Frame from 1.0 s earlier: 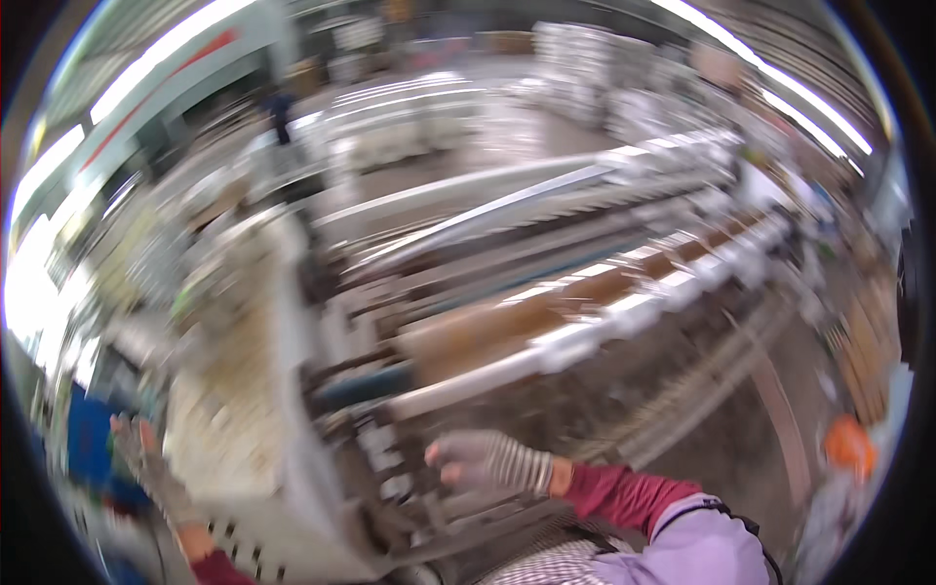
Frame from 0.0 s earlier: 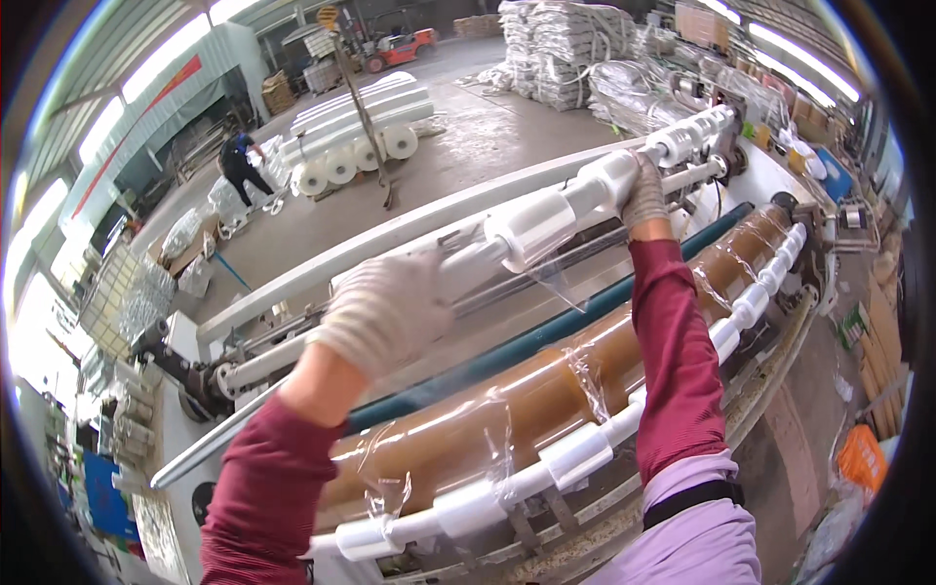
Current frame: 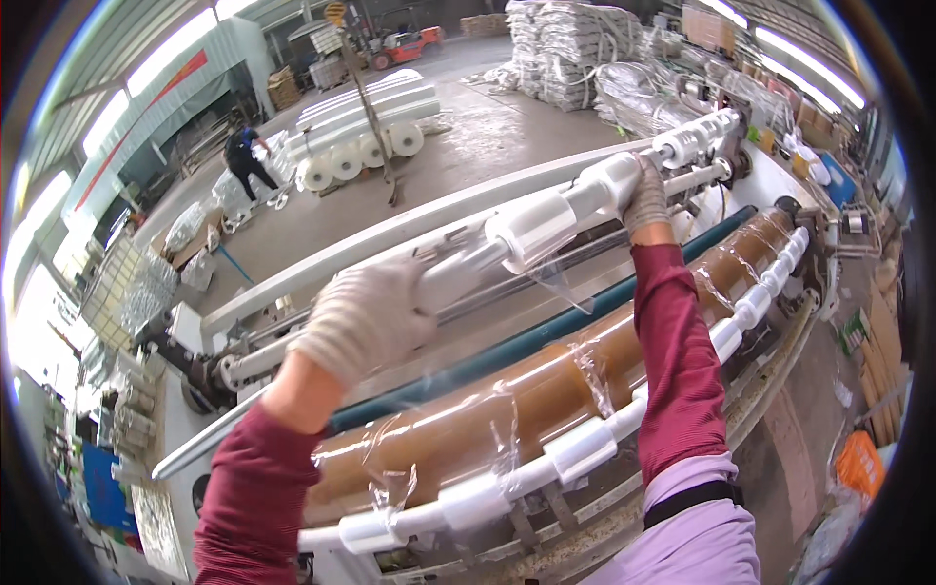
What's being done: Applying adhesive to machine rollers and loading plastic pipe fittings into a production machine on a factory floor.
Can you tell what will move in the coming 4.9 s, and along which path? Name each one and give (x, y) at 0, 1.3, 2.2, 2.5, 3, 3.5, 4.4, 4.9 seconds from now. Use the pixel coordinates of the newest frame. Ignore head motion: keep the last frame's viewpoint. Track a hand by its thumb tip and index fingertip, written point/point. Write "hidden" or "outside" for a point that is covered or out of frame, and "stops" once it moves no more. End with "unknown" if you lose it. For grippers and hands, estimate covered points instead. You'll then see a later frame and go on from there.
white plastic film roll: (532, 228) (137, 479) hidden hidden hidden hidden hidden hidden
white plastic film roll: (611, 181) (218, 413) outside outside hidden hidden hidden hidden
grey tube core: (461, 273) (149, 495) hidden hidden hidden hidden hidden hidden
white plastic film roll: hidden hidden hidden hidden hidden hidden (755, 121) (700, 124)
left hand: (429, 319)/(414, 280) (164, 515)/(153, 486) unknown
right hand: (635, 149)/(622, 152) (232, 391)/(228, 378) outside outside outside outside (794, 196)/(792, 185) unknown

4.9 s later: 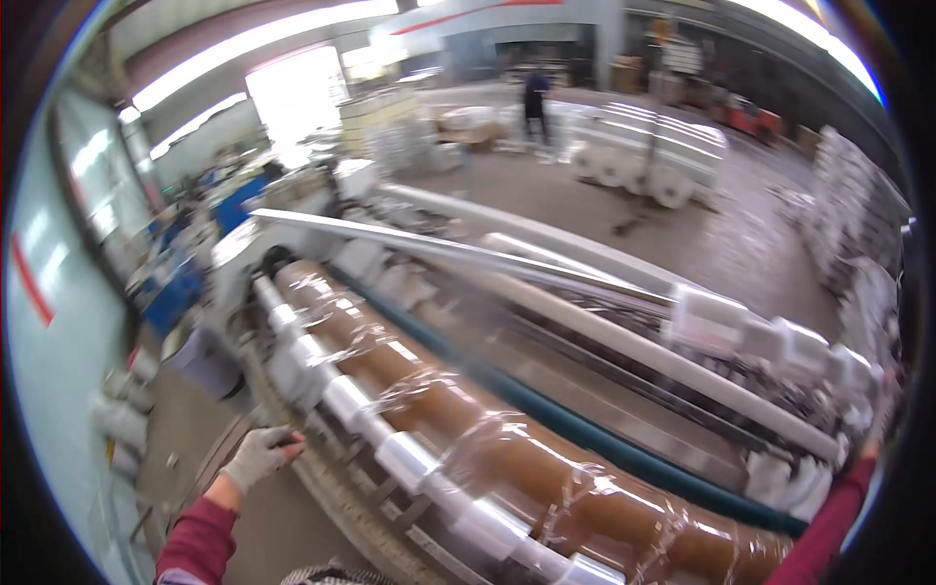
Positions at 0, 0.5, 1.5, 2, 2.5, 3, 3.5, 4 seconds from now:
white plastic film roll: (801, 354) (801, 354) (801, 354) (281, 220) (194, 237) hidden hidden hidden
grey tube core: (760, 338) (760, 338) (760, 338) (252, 220) (173, 266) hidden hidden hidden
white plastic film roll: (853, 373) (853, 373) (853, 373) (853, 373) (853, 373) (853, 373) (556, 295) (337, 223)
white plastic film roll: (823, 357) (789, 328) (582, 274) (434, 247) (434, 247) (434, 247) (431, 262) (295, 221)
grey tube core: hidden hidden hidden (275, 222) (275, 222) (275, 222) (408, 259) (282, 219)
left hand: (295, 451)/(295, 444) (250, 484)/(251, 477) (272, 231)/(276, 210) (244, 228)/(248, 218) (170, 274)/(168, 266) (182, 329)/(187, 319) (267, 254)/(270, 218) (250, 230)/(253, 205)

